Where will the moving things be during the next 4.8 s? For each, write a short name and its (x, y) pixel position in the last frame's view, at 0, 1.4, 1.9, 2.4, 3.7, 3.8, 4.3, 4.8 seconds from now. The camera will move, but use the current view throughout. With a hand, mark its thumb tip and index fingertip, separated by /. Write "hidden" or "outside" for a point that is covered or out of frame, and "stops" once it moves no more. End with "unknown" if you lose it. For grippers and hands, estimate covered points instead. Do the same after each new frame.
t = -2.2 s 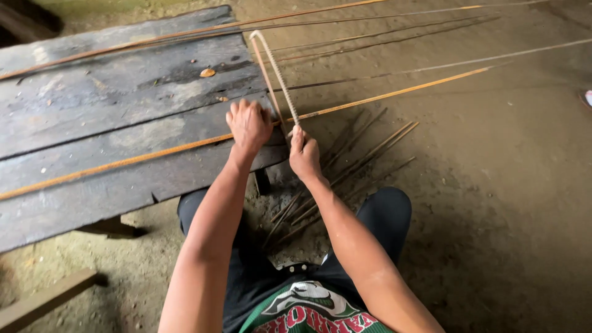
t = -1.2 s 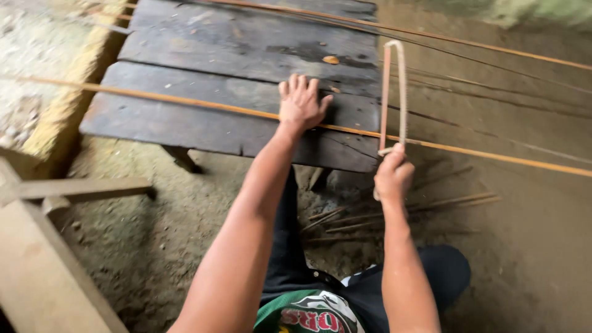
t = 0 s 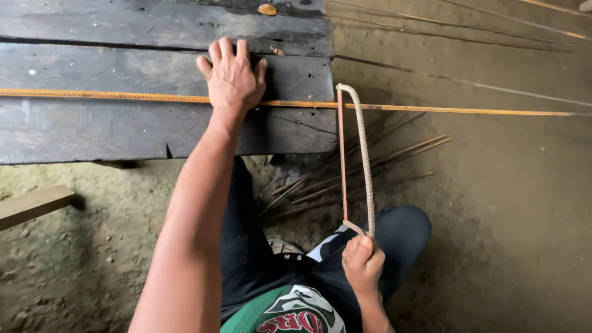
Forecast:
hacksaw with bent rebar frame: (361, 165) (360, 159) (357, 81) (360, 69) (359, 105) (360, 64) (361, 143) (359, 132)
right hand: (362, 232)/(357, 255) (353, 230)/(358, 233) (360, 156)/(355, 144) (364, 134)/(356, 158) (360, 178)/(353, 176) (365, 126)/(343, 145) (354, 206)/(345, 218) (348, 199)/(343, 213)

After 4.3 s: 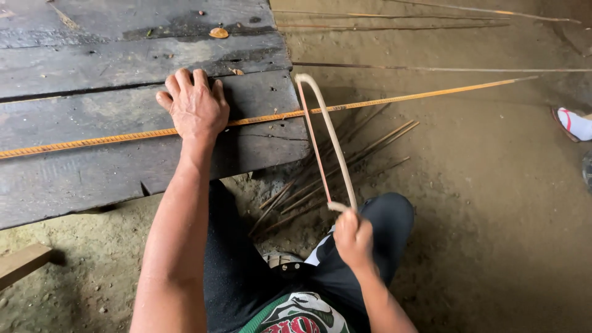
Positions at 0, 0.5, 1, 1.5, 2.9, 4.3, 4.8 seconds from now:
hacksaw with bent rebar frame: (334, 146) (330, 136) (319, 80) (311, 88) (311, 71) (320, 80) (321, 71)
right hand: (339, 208)/(333, 220) (332, 203)/(329, 217) (333, 125)/(321, 151) (323, 154)/(312, 167) (318, 130)/(312, 144) (339, 153)/(337, 161) (344, 148)/(333, 155)

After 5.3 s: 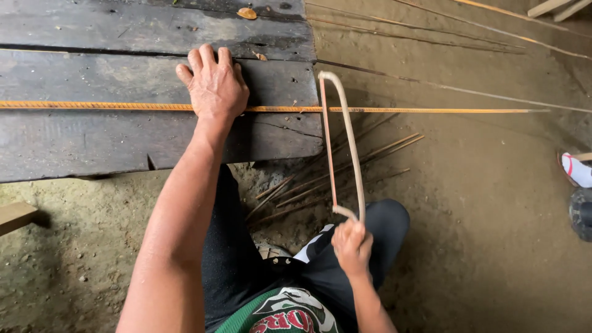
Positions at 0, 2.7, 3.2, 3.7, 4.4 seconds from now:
hacksaw with bent rebar frame: (350, 150) (348, 156) (338, 73) (339, 80) (337, 61)
right hand: (360, 223)/(353, 225) (353, 227)/(336, 221) (343, 149)/(338, 151) (338, 152)/(328, 158) (339, 132)/(332, 146)

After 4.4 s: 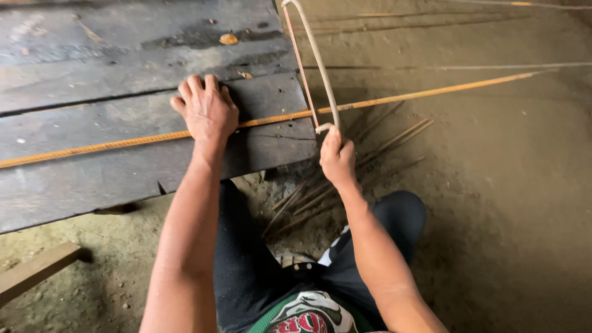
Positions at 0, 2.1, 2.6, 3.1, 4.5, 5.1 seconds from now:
hacksaw with bent rebar frame: (320, 68) (326, 76) (344, 147) (337, 127) (340, 150) (331, 122)
right hand: (334, 133)/(331, 148) (352, 152)/(339, 149) (361, 218)/(362, 221) (350, 203)/(348, 198) (351, 210)/(343, 233) (334, 188)/(337, 209)

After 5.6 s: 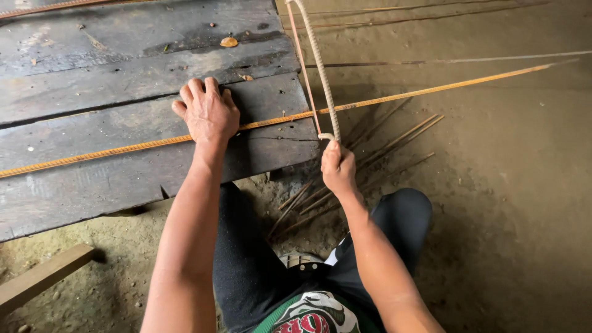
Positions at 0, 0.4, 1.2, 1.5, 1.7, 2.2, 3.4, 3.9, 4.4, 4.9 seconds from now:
hacksaw with bent rebar frame: (320, 74) (348, 160) (333, 105) (329, 89) (351, 156) (325, 68) (347, 170) (350, 168) (329, 100) (331, 94)
left hand: (228, 94)/(214, 92) (230, 94)/(215, 91) (233, 95)/(218, 92) (232, 95)/(218, 93) (233, 95)/(218, 92) (239, 92)/(222, 90) (239, 95)/(224, 90) (240, 96)/(224, 93) (241, 95)/(222, 89) (288, 159)/(295, 174)
right hand: (331, 144)/(320, 166) (364, 231)/(367, 237) (346, 170)/(337, 185) (342, 158)/(335, 168) (360, 222)/(362, 220) (341, 126)/(330, 156) (369, 242)/(361, 260) (372, 240)/(374, 247) (347, 176)/(337, 171) (353, 150)/(342, 176)

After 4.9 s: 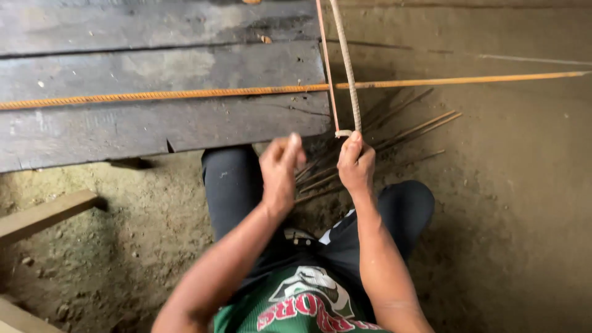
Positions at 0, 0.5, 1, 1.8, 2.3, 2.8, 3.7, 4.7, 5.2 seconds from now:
hacksaw with bent rebar frame: (346, 68) (349, 73) (352, 77) (342, 80) (346, 81) (344, 77) (347, 125) (339, 50) (349, 151)
left hand: (291, 129)/(296, 147) (245, 141)/(266, 123) (226, 152)/(258, 127) (181, 140)/(193, 154) (118, 148)/(137, 140) (130, 150)/(138, 154) (278, 63)/(269, 40) (282, 61)/(268, 42) (283, 64)/(269, 46)
right hand: (359, 131)/(344, 156) (358, 135)/(340, 157) (359, 144)/(340, 163) (343, 145)/(324, 166) (354, 140)/(340, 170) (344, 158)/(349, 152) (349, 199)/(348, 205) (342, 119)/(334, 141) (351, 224)/(348, 243)

